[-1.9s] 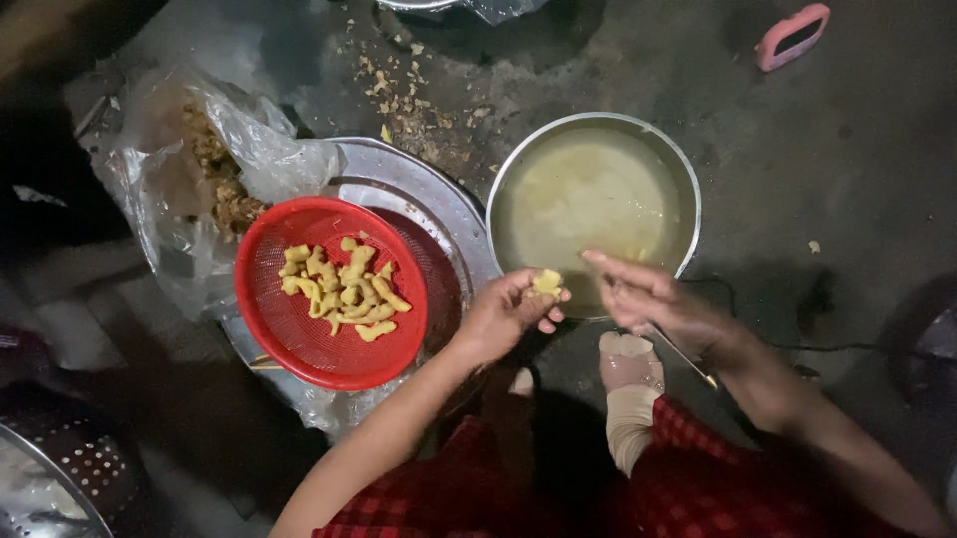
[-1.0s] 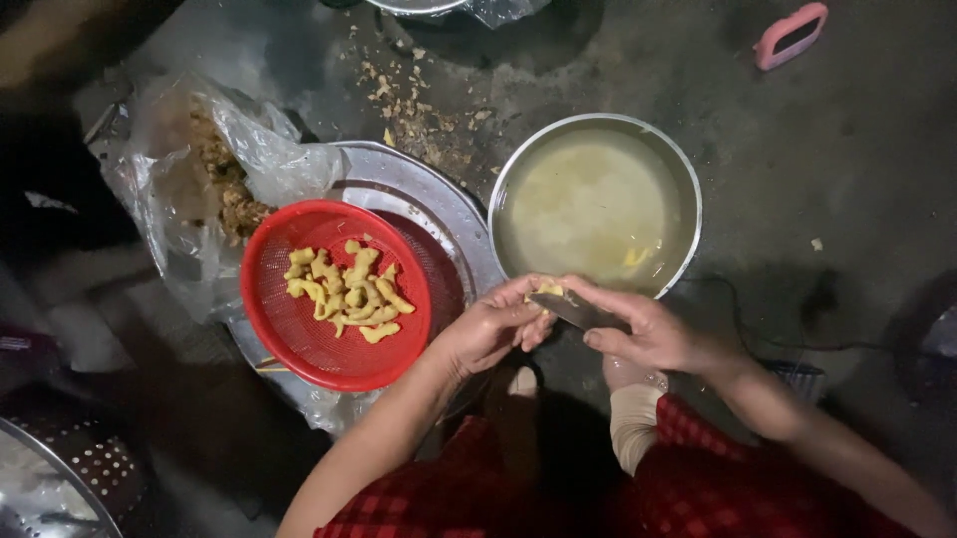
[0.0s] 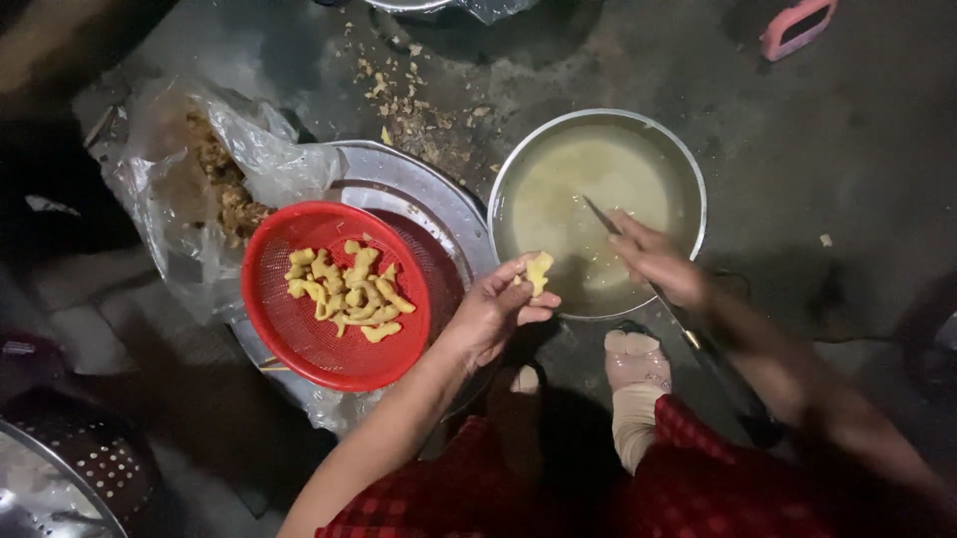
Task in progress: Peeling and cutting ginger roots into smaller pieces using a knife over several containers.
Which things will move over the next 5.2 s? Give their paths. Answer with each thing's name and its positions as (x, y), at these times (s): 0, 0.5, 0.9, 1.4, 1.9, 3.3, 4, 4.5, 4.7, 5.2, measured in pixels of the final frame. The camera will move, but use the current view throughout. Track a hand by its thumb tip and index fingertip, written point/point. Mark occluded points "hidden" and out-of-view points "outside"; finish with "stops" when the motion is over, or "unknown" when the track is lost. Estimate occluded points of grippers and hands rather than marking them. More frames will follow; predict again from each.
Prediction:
long knife with dark handle: (673, 314) (659, 353) (652, 364) (650, 367) (651, 355) (650, 352) (691, 357) (653, 352) (640, 352) (692, 362)
knobby peeled ginger piece: (537, 271) (553, 282) (553, 294) (555, 304) (557, 289) (560, 278) (546, 284) (545, 272) (556, 279) (551, 283)
left hand: (532, 283)/(540, 253) (538, 291)/(557, 265) (540, 297)/(561, 274) (544, 298)/(564, 276) (539, 302)/(563, 278) (541, 291)/(555, 289) (547, 299)/(551, 259) (539, 283)/(526, 257) (554, 294)/(547, 271) (551, 295)/(545, 273)
right hand: (614, 236)/(611, 210) (587, 326)/(570, 258) (588, 344)/(567, 271) (593, 353)/(568, 282) (585, 342)/(574, 272) (579, 339)/(579, 256) (635, 284)/(610, 230) (594, 317)/(584, 253) (574, 324)/(566, 264) (628, 306)/(595, 264)

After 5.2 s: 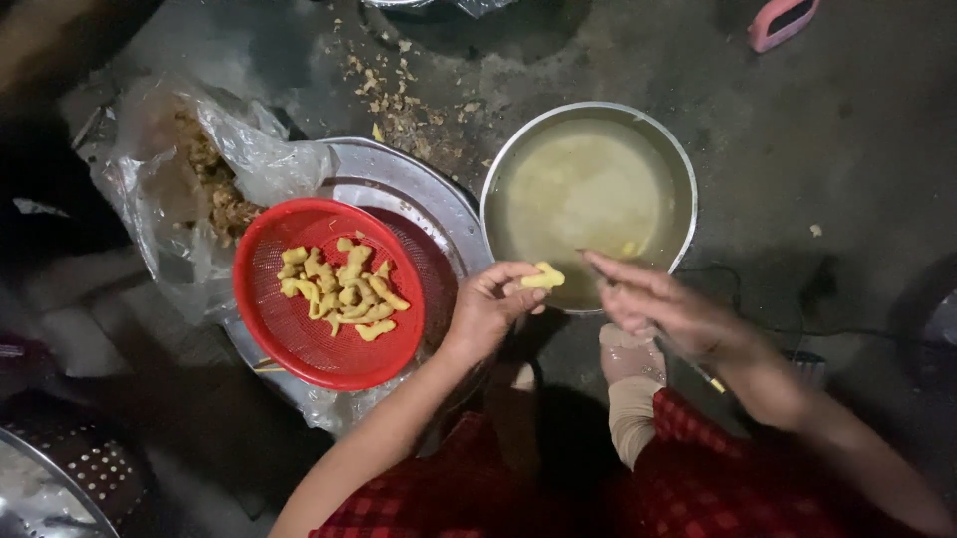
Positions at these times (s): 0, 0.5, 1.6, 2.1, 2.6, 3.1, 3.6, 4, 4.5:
long knife with dark handle: (682, 353) (637, 344) (655, 372) (698, 335) (708, 301) (639, 341) (674, 360) (675, 361) (707, 313)
knobby peeled ginger piece: (543, 276) (541, 277) (549, 303) (549, 290) (530, 267) (558, 270) (551, 279) (560, 274) hidden
left hand: (542, 289)/(536, 266) (547, 290)/(530, 278) (536, 292)/(544, 281) (532, 290)/(547, 275) (520, 269)/(532, 273) (561, 292)/(562, 284) (556, 292)/(557, 273) (554, 290)/(557, 290) (380, 297)/(358, 256)
right hand: (618, 298)/(586, 257) (571, 316)/(562, 256) (600, 345)/(562, 284) (648, 258)/(618, 214) (650, 209)/(642, 189) (586, 303)/(572, 250) (601, 302)/(585, 250) (599, 300)/(573, 261) (654, 223)/(643, 241)

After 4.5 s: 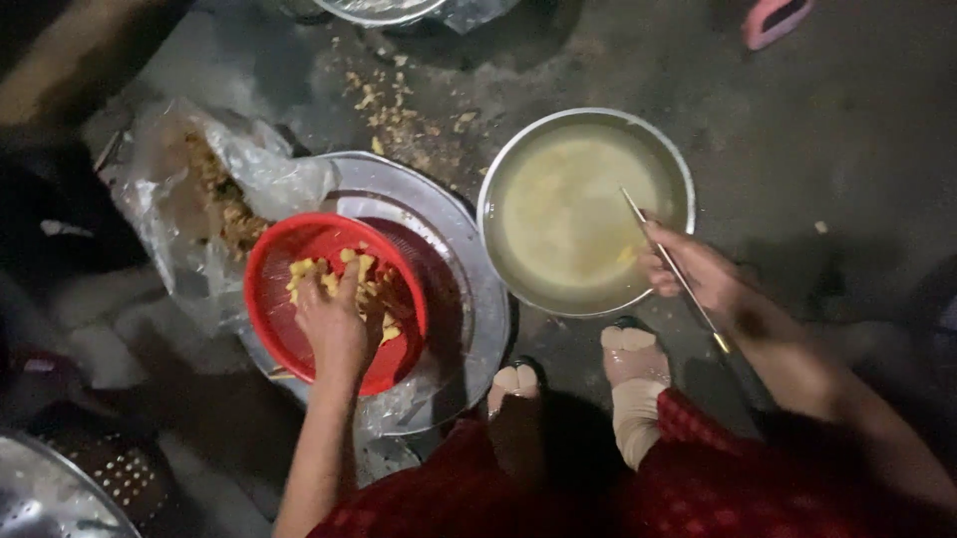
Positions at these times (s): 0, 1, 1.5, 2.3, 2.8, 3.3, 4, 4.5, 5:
long knife with dark handle: (703, 314) (725, 324) (807, 419) (649, 423) (615, 406) (600, 410) (609, 398) (608, 411) (602, 414)
small forked ginger piece: (627, 256) (588, 243) (536, 331) (542, 299) (541, 284) (531, 296) (528, 297) (515, 301) (521, 311)
left hand: (378, 307)/(354, 267) (566, 253)/(572, 240) (531, 283)/(530, 287) (532, 289)/(528, 277) (534, 287)/(529, 274) (524, 301)/(523, 290) (519, 295)/(517, 283) (510, 301)/(514, 278) (523, 310)/(518, 295)
right hand: (647, 224)/(637, 242) (655, 226)/(655, 181) (679, 291)/(698, 191) (615, 304)/(597, 335) (568, 286)/(565, 321) (545, 318)/(543, 279) (564, 307)/(544, 267) (556, 334)/(548, 277) (548, 334)/(533, 289)

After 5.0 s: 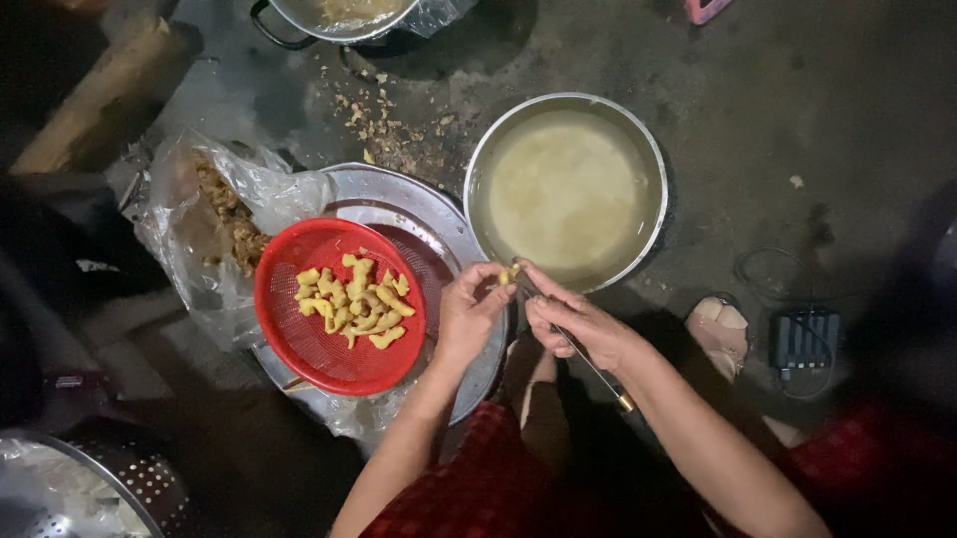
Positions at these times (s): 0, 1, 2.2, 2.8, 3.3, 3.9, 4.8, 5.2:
long knife with dark handle: (601, 375) (623, 366) (589, 384) (590, 381) (595, 384) (577, 390) (612, 327) (614, 328)
small forked ginger piece: (507, 275) (518, 297) (477, 261) (474, 262) (476, 266) (487, 258) (484, 283) (485, 288)
left hand: (516, 285)/(509, 272) (510, 298)/(520, 292) (484, 268)/(476, 251) (473, 271)/(469, 254) (475, 269)/(472, 257) (491, 266)/(486, 255) (479, 281)/(491, 264) (478, 284)/(490, 269)
right hand: (540, 303)/(523, 265) (554, 317)/(524, 273) (523, 316)/(515, 269) (526, 321)/(515, 276) (528, 320)/(513, 277) (521, 312)/(527, 259) (546, 336)/(534, 273) (548, 334)/(534, 273)

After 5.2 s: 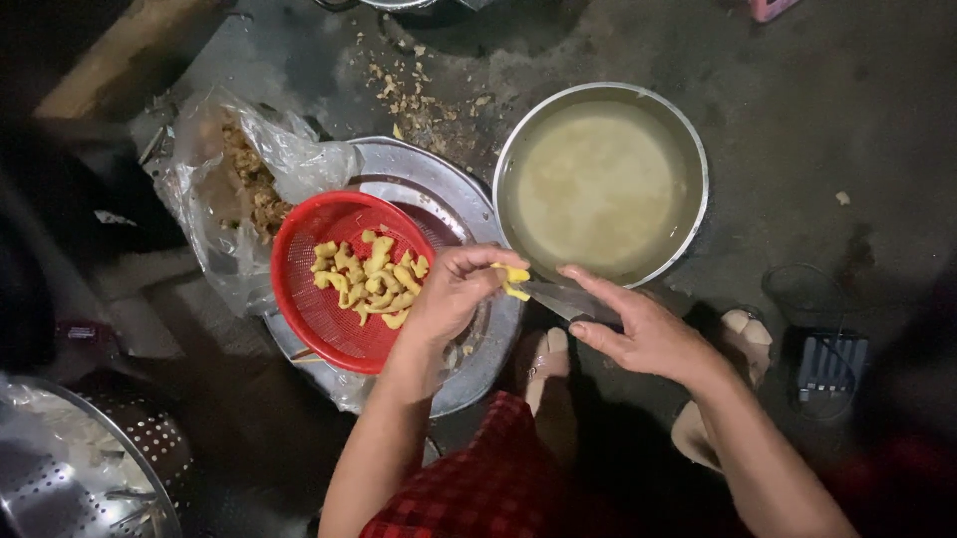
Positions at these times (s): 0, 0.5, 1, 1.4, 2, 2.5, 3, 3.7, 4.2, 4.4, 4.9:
long knife with dark handle: (646, 333) (645, 336) (647, 338) (645, 346) (649, 342) (671, 346) (685, 306) (654, 341) (645, 351) (643, 353) (647, 341)
small forked ginger piece: (516, 279) (517, 277) (525, 277) (535, 257) (544, 256) (536, 246) (527, 240) (524, 257) (525, 252) (527, 251) (538, 243)
left hand: (509, 275)/(522, 260) (512, 273)/(524, 261) (518, 279)/(530, 264) (521, 259)/(528, 238) (535, 261)/(538, 237) (525, 247)/(532, 223) (514, 244)/(525, 226) (514, 246)/(531, 234) (512, 256)/(524, 238) (516, 256)/(524, 235) (527, 244)/(537, 226)
right hand: (576, 333)/(566, 269) (576, 332)/(569, 269) (581, 328)/(576, 265) (572, 318)/(578, 254) (589, 307)/(592, 243) (605, 292)/(612, 231) (604, 236)/(622, 194) (580, 310)/(575, 247) (573, 304)/(574, 247) (572, 301)/(573, 247) (564, 296)/(575, 236)

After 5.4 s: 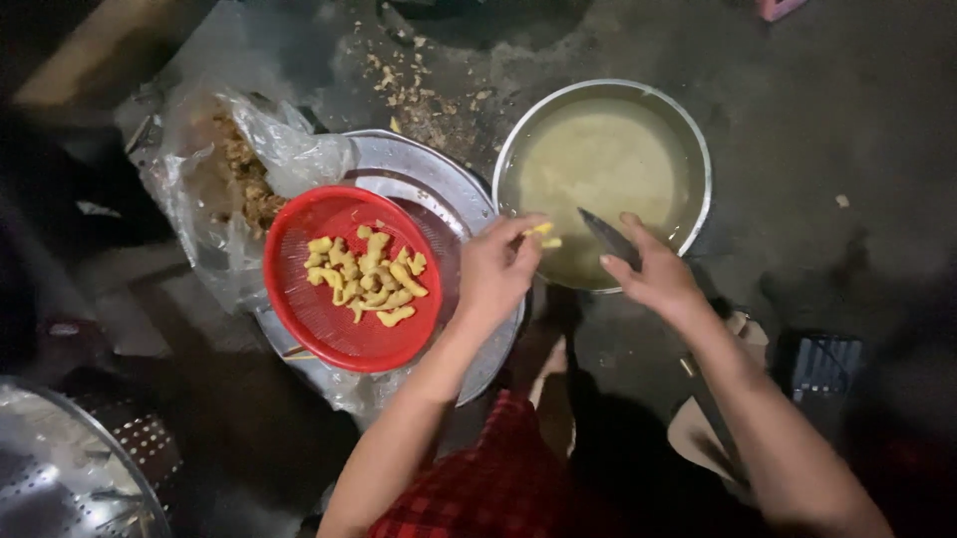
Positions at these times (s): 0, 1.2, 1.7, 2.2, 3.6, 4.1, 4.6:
long knife with dark handle: (676, 338) (650, 346) (654, 352) (644, 365) (653, 366) (634, 373) (655, 357)
right hand: (602, 259)/(621, 214) (588, 295)/(585, 236) (590, 290)/(586, 239) (583, 285)/(582, 247) (580, 305)/(584, 253) (574, 295)/(584, 245) (596, 289)/(608, 226)

